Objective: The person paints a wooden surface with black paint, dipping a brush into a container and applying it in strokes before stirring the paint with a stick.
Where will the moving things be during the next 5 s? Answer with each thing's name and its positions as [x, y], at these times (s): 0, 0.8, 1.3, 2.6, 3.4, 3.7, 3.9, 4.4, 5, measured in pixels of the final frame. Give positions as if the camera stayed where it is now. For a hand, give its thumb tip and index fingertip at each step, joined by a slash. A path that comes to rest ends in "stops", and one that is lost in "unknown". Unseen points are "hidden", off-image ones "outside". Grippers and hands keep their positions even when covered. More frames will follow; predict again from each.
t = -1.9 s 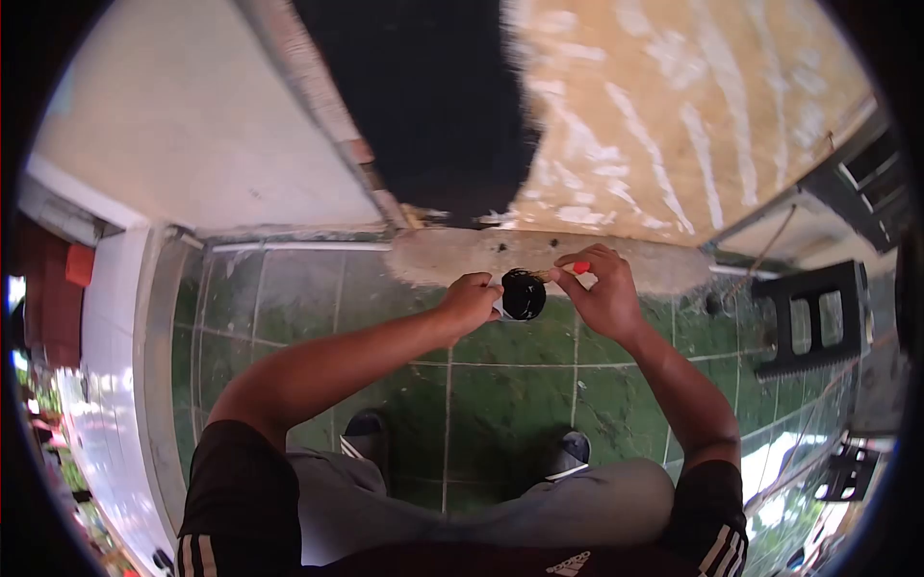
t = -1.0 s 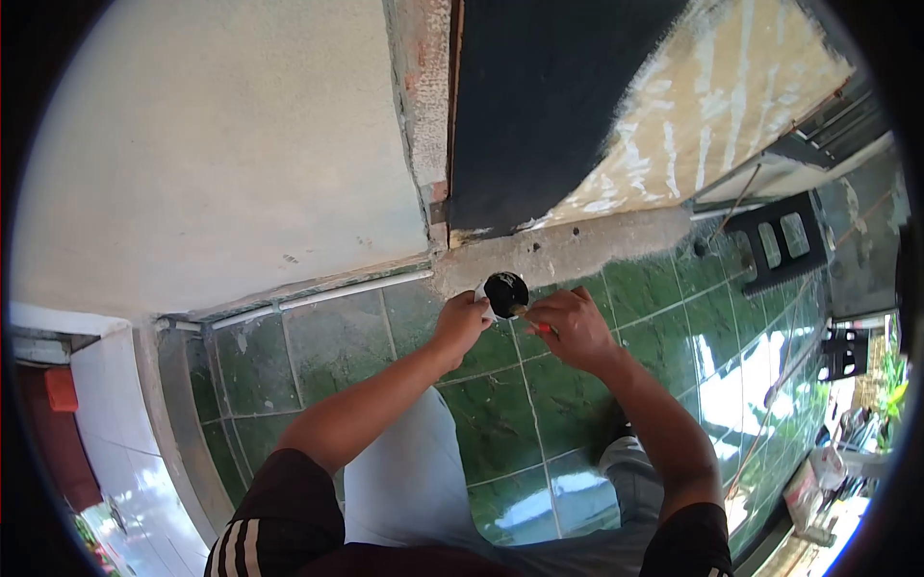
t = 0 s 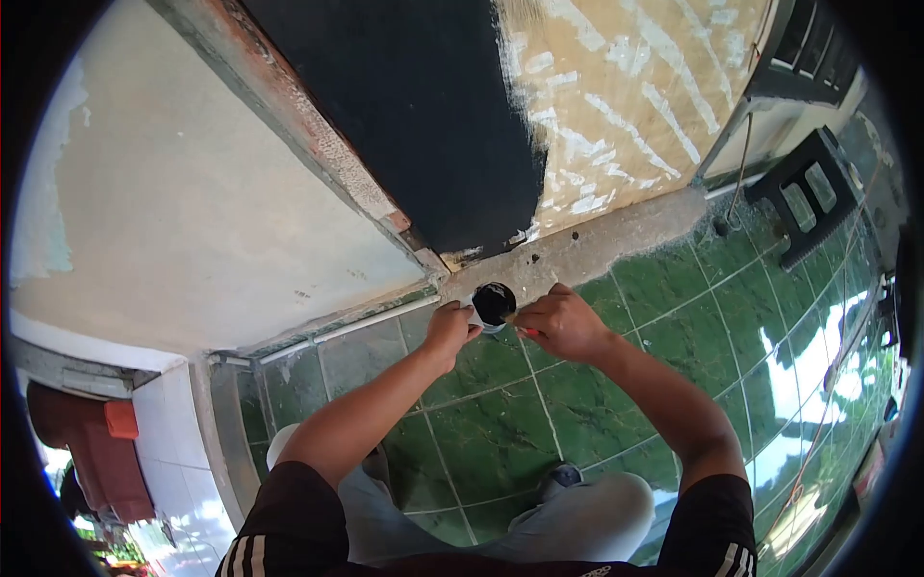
small can of black paint: [492, 306] [445, 306] [436, 300] [411, 320] [417, 322] [418, 329] [419, 328] [421, 327] [408, 325]
paintbrush with red-tipped handle: [515, 322] [469, 310] [465, 321] [482, 284] [474, 282] [490, 286] [452, 292] [478, 289] [473, 291]
left hand: [470, 305]/[476, 309] [426, 310]/[434, 309] [419, 304]/[427, 304] [387, 321]/[394, 320] [395, 323]/[401, 322] [397, 328]/[403, 327] [398, 327]/[404, 326] [401, 328]/[405, 327] [387, 325]/[393, 324]
right hand: [526, 336]/[518, 326] [481, 310]/[482, 313] [483, 322]/[477, 327] [485, 294]/[489, 289] [468, 292]/[475, 288] [485, 300]/[492, 294] [452, 304]/[461, 297] [468, 302]/[478, 297] [484, 302]/[479, 299]

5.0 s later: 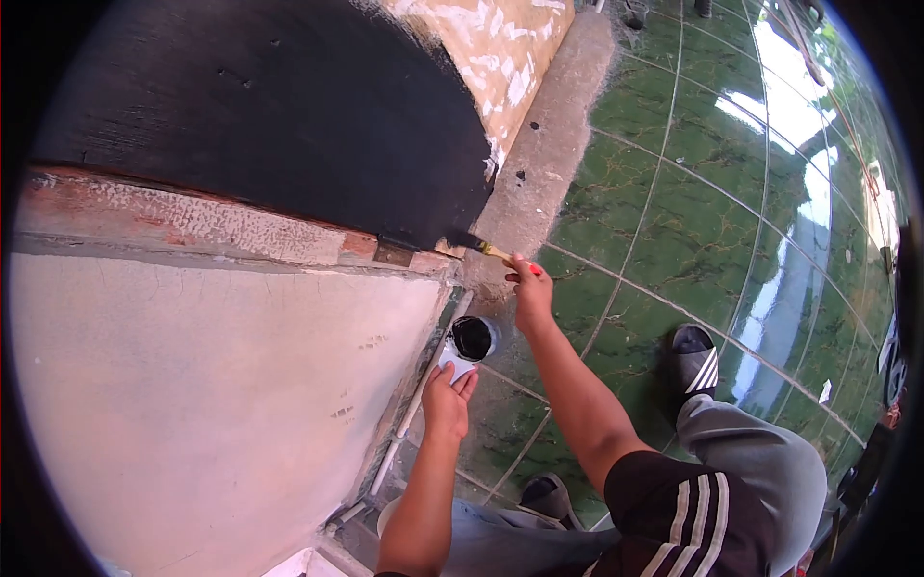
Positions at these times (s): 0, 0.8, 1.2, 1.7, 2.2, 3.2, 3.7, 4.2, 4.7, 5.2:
small can of black paint: [468, 343] [469, 348] [471, 347] [469, 344] [474, 342] [482, 335] [483, 333] [485, 330] stops
paintbrush with red-tipped handle: [497, 254] [489, 268] [481, 268] [481, 269] [475, 270] [513, 204] [502, 218] [544, 140] [515, 201] [498, 227]
left hand: [448, 364]/[453, 357] [449, 368]/[453, 361] [453, 367]/[456, 362] [451, 364]/[453, 359] [454, 363]/[457, 360] [459, 357]/[463, 353] [461, 353]/[464, 348] [464, 349]/[469, 345] stops
right hand: [516, 254]/[509, 256] [507, 270]/[499, 269] [499, 273]/[493, 270] [497, 273]/[494, 269] [490, 286]/[492, 274] [516, 209]/[519, 203] [499, 228]/[501, 219] [546, 149]/[548, 142] [521, 213]/[517, 205] [504, 233]/[504, 221]

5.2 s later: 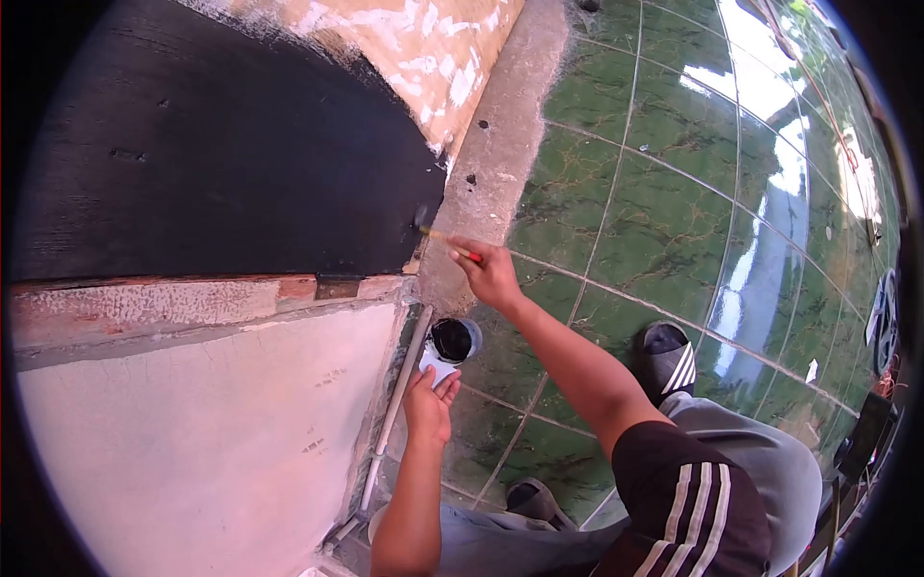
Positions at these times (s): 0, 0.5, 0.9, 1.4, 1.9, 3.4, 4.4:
small can of black paint: [449, 345] [449, 348] [446, 351] [450, 346] [455, 347] [432, 367] [435, 365]
paintbrush with red-tipped handle: [448, 241] [473, 178] [475, 178] [481, 189] [463, 191] [445, 250] [441, 269]
left hand: [430, 368]/[435, 361] [429, 370]/[434, 364] [425, 374]/[431, 368] [427, 371]/[432, 365] [434, 371]/[440, 365] [414, 390]/[419, 381] [418, 387]/[423, 383]
right hand: [455, 248]/[454, 234] [476, 185]/[478, 174] [482, 187]/[481, 182] [491, 192]/[489, 192] [478, 188]/[471, 190] [472, 260]/[464, 260] [448, 273]/[449, 269]

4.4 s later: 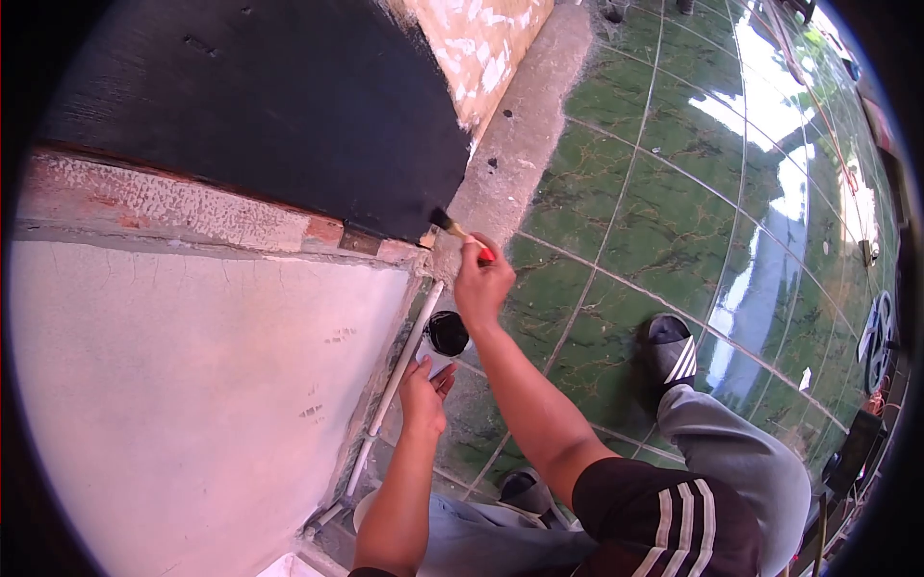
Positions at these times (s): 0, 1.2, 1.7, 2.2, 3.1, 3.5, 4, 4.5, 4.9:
small can of black paint: [445, 338] [445, 338] [448, 335] [456, 322] [483, 297] [483, 299] [477, 299] [476, 299] [507, 300]
paintbrush with red-tipped handle: [463, 237] [458, 248] [465, 245] [326, 142] [409, 190] hidden hidden [174, 88] hidden
left hand: [426, 358]/[431, 356] [427, 358]/[432, 355] [430, 354]/[435, 350] [443, 335]/[450, 332] [466, 313]/[474, 308] [466, 312]/[475, 305] [460, 310]/[469, 305] [460, 310]/[468, 306] [491, 307]/[499, 307]
right hand: [470, 240]/[470, 239] [468, 251]/[467, 249] [474, 244]/[474, 242] [357, 131]/[354, 137] [411, 176]/[428, 186] unknown

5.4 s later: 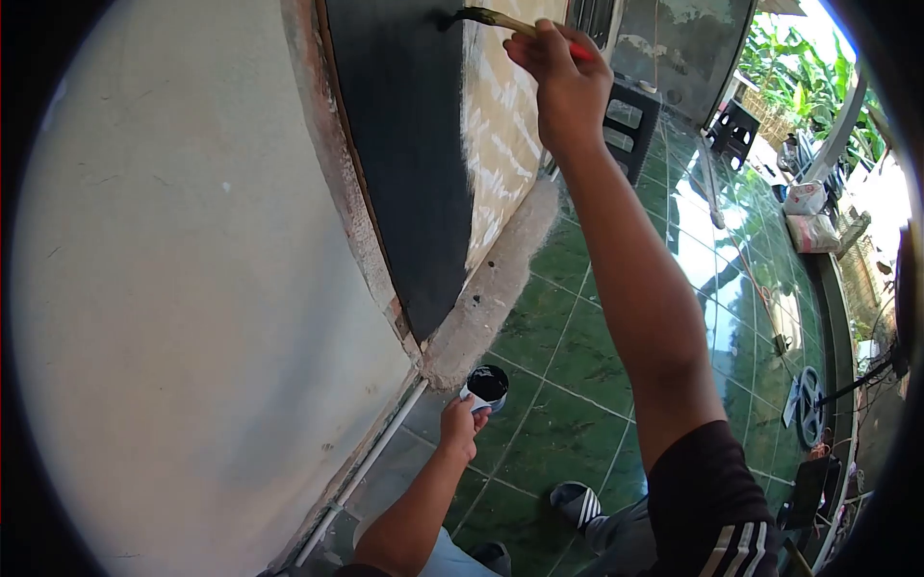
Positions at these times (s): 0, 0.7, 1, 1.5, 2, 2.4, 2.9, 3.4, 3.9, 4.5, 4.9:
small can of black paint: [485, 387] [484, 399] [457, 423] [445, 456] [427, 457] [431, 451] [429, 454] [412, 451] [423, 449] [431, 455] [431, 456]
paintbrush with red-tipped handle: [517, 26] [523, 87] [485, 262] [484, 233] [486, 339] [444, 438] [440, 447] [464, 352] [469, 351] [463, 352] [456, 353]
left hand: [470, 396]/[475, 393] [468, 410]/[471, 407] [442, 438]/[444, 435] [429, 471]/[434, 469] [416, 473]/[419, 469] [422, 467]/[429, 464] [423, 468]/[431, 464] [404, 467]/[409, 464] [410, 470]/[411, 465] [419, 474]/[418, 470] [417, 475]/[416, 471]
right hand: [550, 23]/[532, 29] [554, 95]/[539, 94] [491, 257]/[489, 261] [499, 227]/[487, 230] [494, 328]/[490, 328] [449, 438]/[448, 433] [443, 450]/[439, 445] [476, 334]/[470, 336] [480, 349]/[475, 350] [469, 352]/[465, 353] [464, 352]/[461, 354]

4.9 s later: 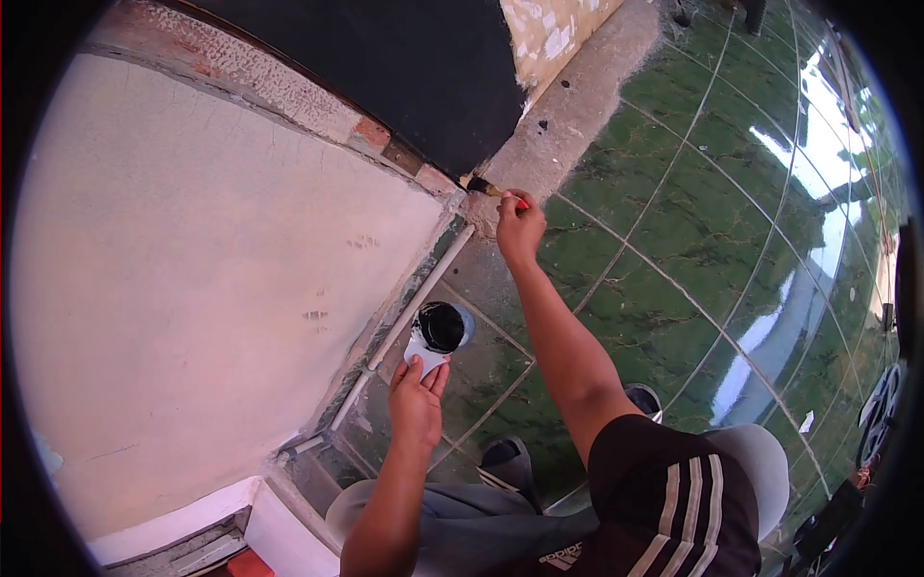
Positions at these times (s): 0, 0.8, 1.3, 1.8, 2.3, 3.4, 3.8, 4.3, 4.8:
paintbrush with red-tipped handle: [500, 193] [519, 174] [515, 175] [494, 192] [495, 189] [518, 174] [518, 176] [489, 193] [493, 189]
right hand: [509, 193]/[509, 195] [524, 177]/[523, 177] [522, 175]/[522, 176] [501, 195]/[501, 195] [502, 191]/[504, 192] [520, 178]/[520, 175] [521, 181]/[521, 178] [494, 194]/[497, 192] [499, 186]/[500, 188]

